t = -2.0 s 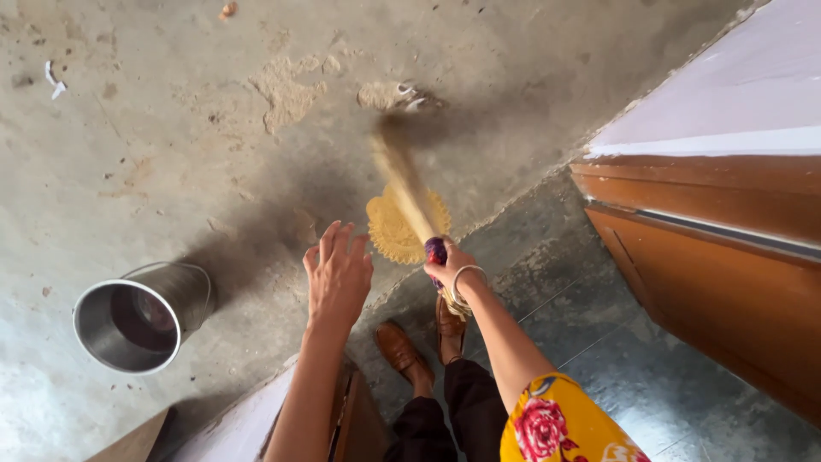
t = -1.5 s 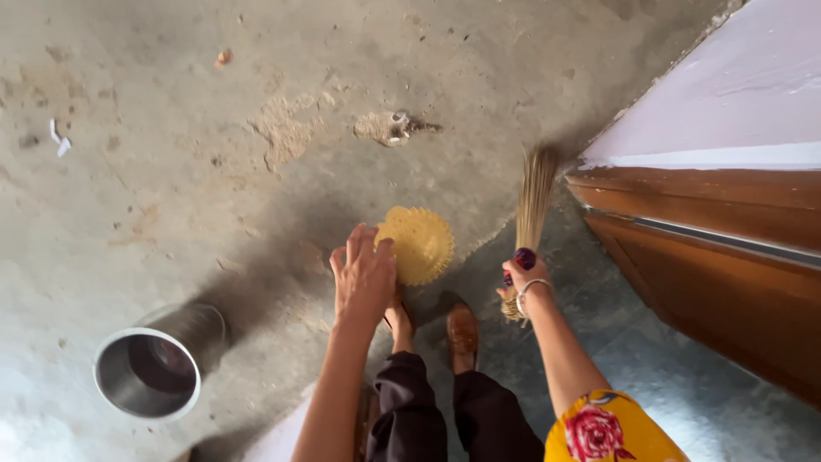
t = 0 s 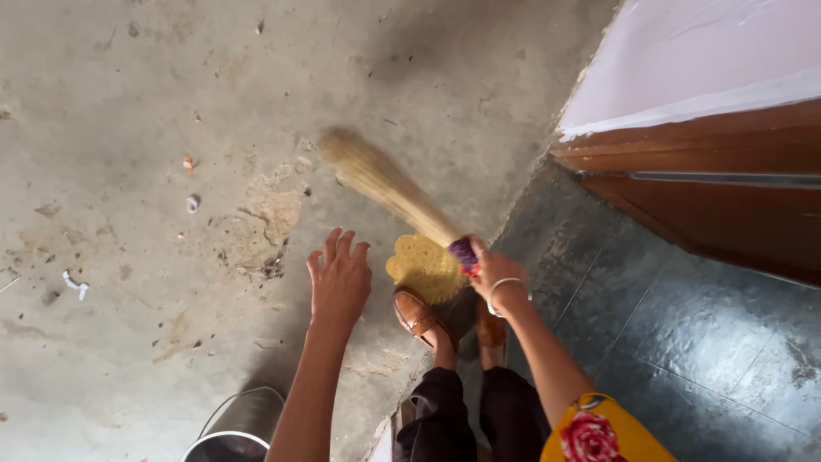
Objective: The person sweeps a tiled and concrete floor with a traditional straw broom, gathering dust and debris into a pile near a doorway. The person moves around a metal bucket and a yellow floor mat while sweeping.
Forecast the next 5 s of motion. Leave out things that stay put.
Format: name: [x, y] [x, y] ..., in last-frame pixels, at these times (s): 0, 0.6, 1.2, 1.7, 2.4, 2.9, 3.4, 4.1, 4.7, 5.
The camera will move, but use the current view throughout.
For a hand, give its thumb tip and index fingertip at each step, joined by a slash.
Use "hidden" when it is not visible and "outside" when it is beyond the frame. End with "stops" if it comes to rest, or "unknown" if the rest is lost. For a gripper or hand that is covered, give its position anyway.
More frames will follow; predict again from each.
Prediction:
straw broom with purple-wrapped handle: [410, 205] [391, 202] [531, 158] [427, 129] [361, 173] [550, 141] [347, 94] [351, 104] [565, 51] [374, 62]
left hand: [358, 269]/[361, 248] [360, 230]/[365, 209] [404, 169]/[411, 150] [381, 164]/[390, 145] [345, 157]/[353, 134] [372, 142]/[383, 119] [364, 132]/[368, 107] [321, 68]/[330, 45] [341, 34]/[354, 11] [364, 31]/[370, 12]
right hand: [472, 280]/[472, 238] [430, 280]/[433, 240] [507, 224]/[527, 204] [479, 224]/[490, 172] [427, 211]/[407, 170] [499, 191]/[517, 184] [420, 181]/[412, 129] [395, 178]/[396, 142] [526, 97]/[541, 104] [397, 148]/[406, 140]

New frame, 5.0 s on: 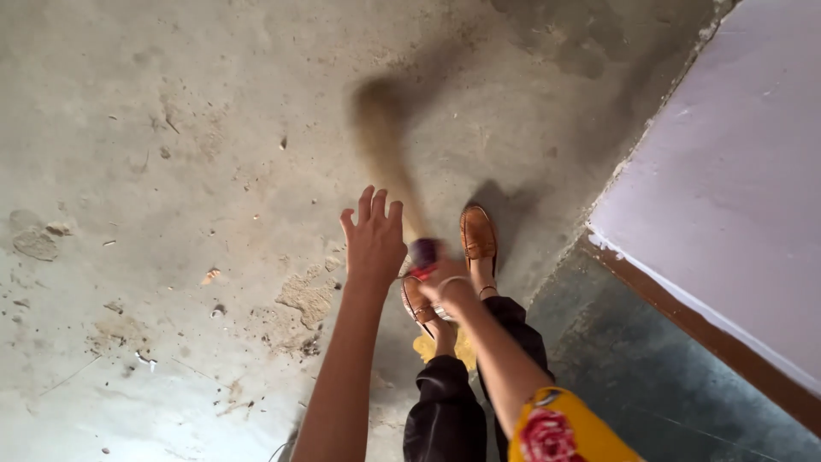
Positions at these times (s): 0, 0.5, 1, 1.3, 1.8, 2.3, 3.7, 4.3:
straw broom with purple-wrapped handle: [399, 190] [518, 137] [424, 146] [354, 125] outside hidden hidden hidden
left hand: [388, 232]/[394, 209] [388, 206]/[396, 185] [383, 205]/[389, 185] [325, 224]/[323, 190] outside unknown
right hand: [421, 282]/[431, 268] [510, 243]/[540, 206] [447, 224]/[459, 188] [466, 212]/[450, 145] [332, 415]/[120, 136] unknown

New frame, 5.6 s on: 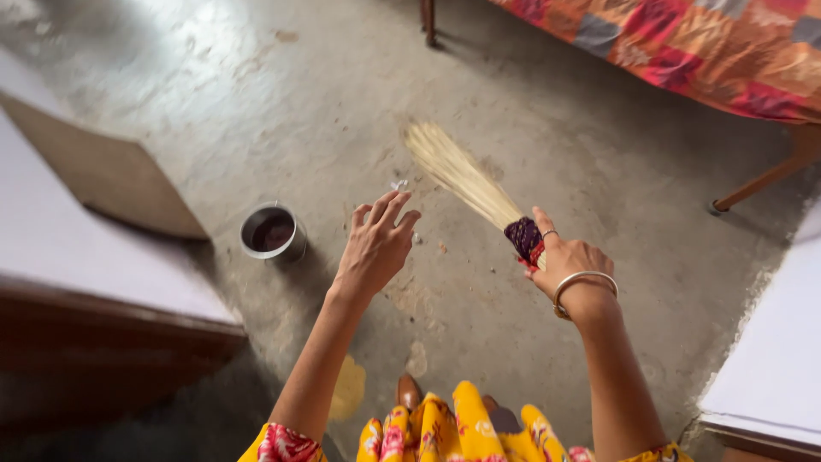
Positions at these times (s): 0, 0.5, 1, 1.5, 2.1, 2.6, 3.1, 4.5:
straw broom with purple-wrapped handle: [477, 190] [458, 254] [424, 329] [430, 389] [395, 383] [446, 309] [403, 392] [418, 283]
left hand: [408, 233]/[414, 215] [413, 323]/[408, 305] [389, 389]/[382, 373] [390, 425]/[383, 409] [371, 417]/[362, 404] [357, 436]/[348, 422] [374, 415]/[370, 403] [364, 360]/[358, 352]
right hand: [526, 273]/[540, 210] [533, 326]/[529, 281] [476, 369]/[483, 338] [480, 381]/[465, 370] [445, 396]/[437, 372] [472, 342]/[476, 318] [452, 393]/[437, 380] [451, 302]/[461, 287]

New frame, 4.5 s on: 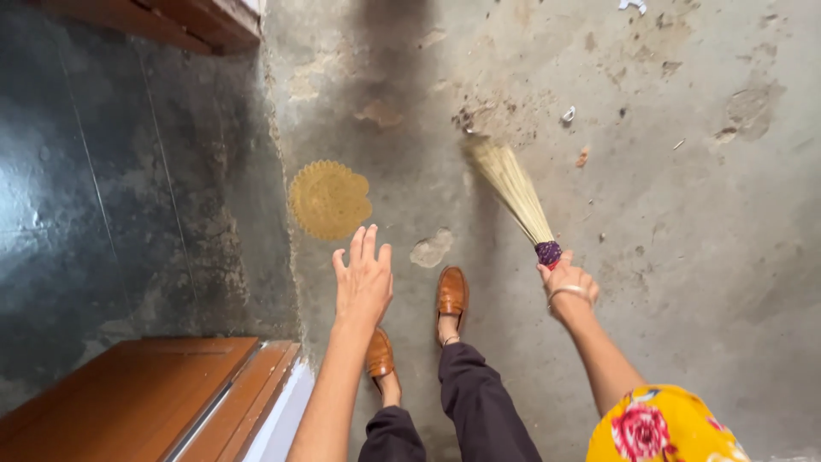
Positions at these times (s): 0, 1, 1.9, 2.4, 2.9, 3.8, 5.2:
straw broom with purple-wrapped handle: [520, 201] [421, 184] [324, 186] [471, 121] [351, 136] [354, 60] [507, 150]
left hand: [382, 271]/[383, 253] [376, 229]/[378, 213] [280, 187]/[273, 177] [263, 169]/[255, 156] [273, 135]/[265, 115] [295, 83]/[287, 65] [433, 42]/[438, 24]
right hand: [537, 267]/[565, 261] [456, 262]/[478, 240] [370, 241]/[387, 214] [463, 186]/[498, 184] [403, 177]/[411, 151] [382, 112]/[410, 92] [544, 200]/[567, 177]

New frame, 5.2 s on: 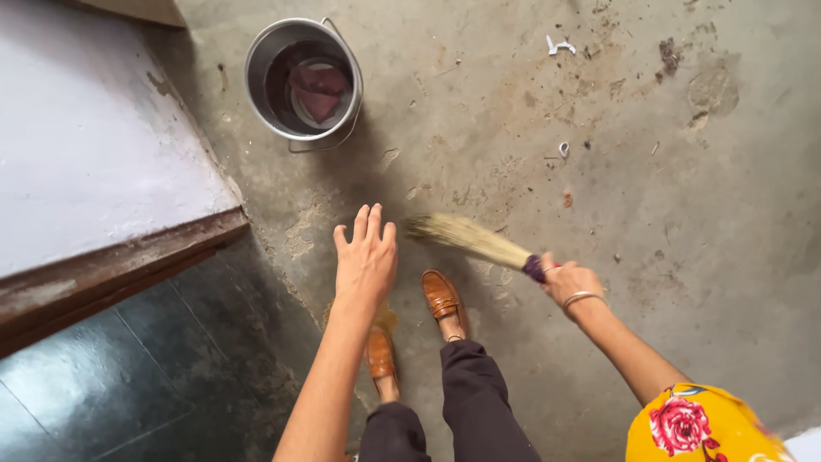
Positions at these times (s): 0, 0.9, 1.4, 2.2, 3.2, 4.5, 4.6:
straw broom with purple-wrapped handle: [490, 246] [506, 301] [455, 238] [489, 310] [516, 435] [516, 406] [526, 401]
left hand: [388, 249]/[386, 232] [381, 225]/[392, 209] [401, 215]/[416, 203] [436, 266]/[449, 259] [469, 323]/[484, 319] [525, 458]/[535, 457] [528, 460]/[537, 459]
right hand: [541, 283]/[554, 251] [485, 316]/[466, 323] [397, 265]/[424, 267] [421, 337]/[456, 340] [457, 441]/[481, 458] [460, 429]/[483, 426] [470, 437]/[498, 430]

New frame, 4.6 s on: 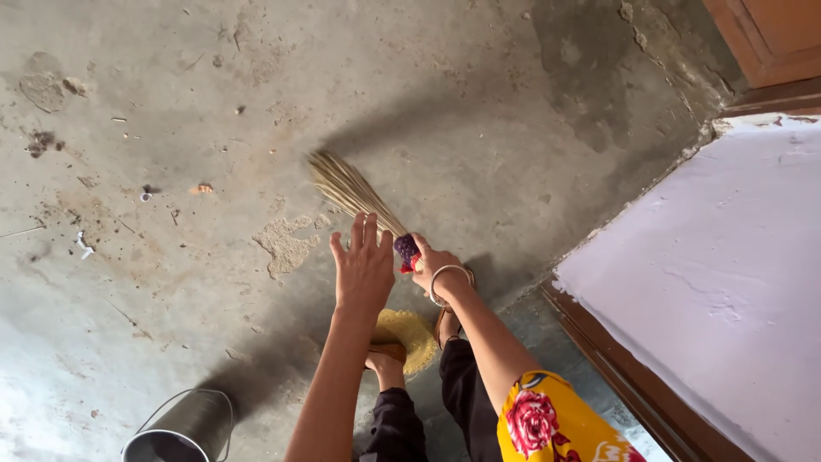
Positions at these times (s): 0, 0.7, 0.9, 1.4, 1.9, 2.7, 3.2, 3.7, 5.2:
straw broom with purple-wrapped handle: [372, 214] [470, 186] [409, 181] [612, 176] [380, 107] [377, 82] [436, 11] [363, 103] [294, 152]
left hand: [378, 255]/[382, 236] [412, 239]/[418, 221] [408, 230]/[415, 204] [418, 178]/[426, 152] [351, 115]/[364, 92] [362, 62]/[369, 36] [363, 49]/[367, 19] [350, 94]/[343, 70] [261, 282]/[248, 268]
right hand: [421, 275]/[422, 230] [466, 256]/[486, 221] [464, 258]/[469, 210] [570, 223]/[589, 217] [428, 195]/[432, 147] [446, 151]/[435, 106] [480, 75]/[481, 40] [451, 107]/[415, 79] [313, 116]/[340, 99]

